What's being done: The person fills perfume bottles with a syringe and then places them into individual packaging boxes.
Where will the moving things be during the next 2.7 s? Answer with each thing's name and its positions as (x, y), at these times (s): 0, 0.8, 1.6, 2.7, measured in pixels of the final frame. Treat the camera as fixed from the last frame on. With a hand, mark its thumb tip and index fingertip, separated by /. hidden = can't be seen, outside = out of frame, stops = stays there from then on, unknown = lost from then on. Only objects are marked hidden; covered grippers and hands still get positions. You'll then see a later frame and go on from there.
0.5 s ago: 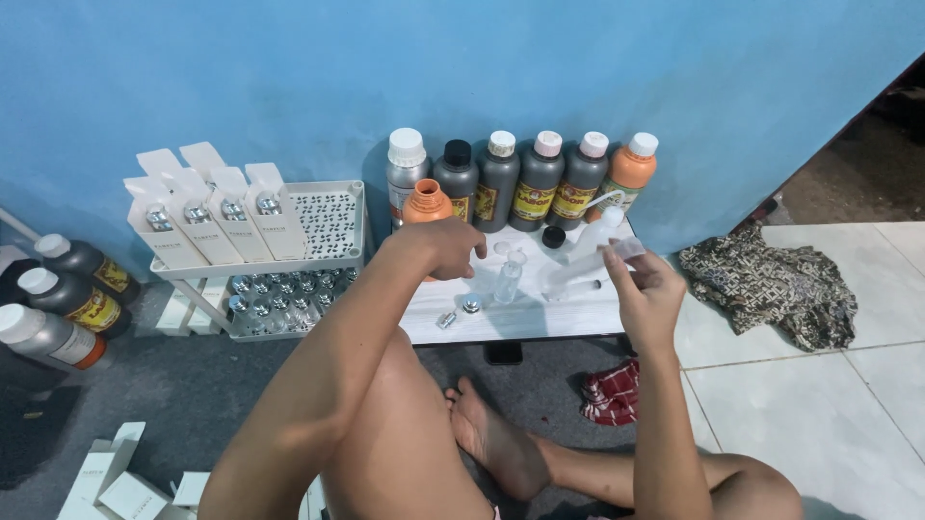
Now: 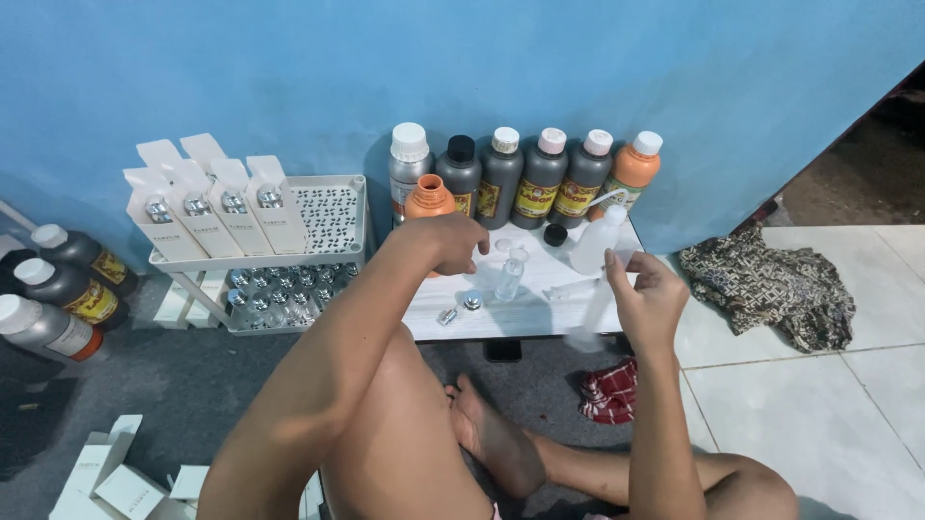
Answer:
clear plastic graduated cylinder: (600, 300) (599, 297) (600, 287) (538, 314)
left hand: (474, 268)/(481, 254) (470, 268)/(479, 254) (472, 272)/(480, 257) (559, 292)/(558, 275)
right hand: (611, 255)/(622, 260) (599, 254)/(615, 257) (595, 260)/(612, 255) (541, 294)/(553, 284)

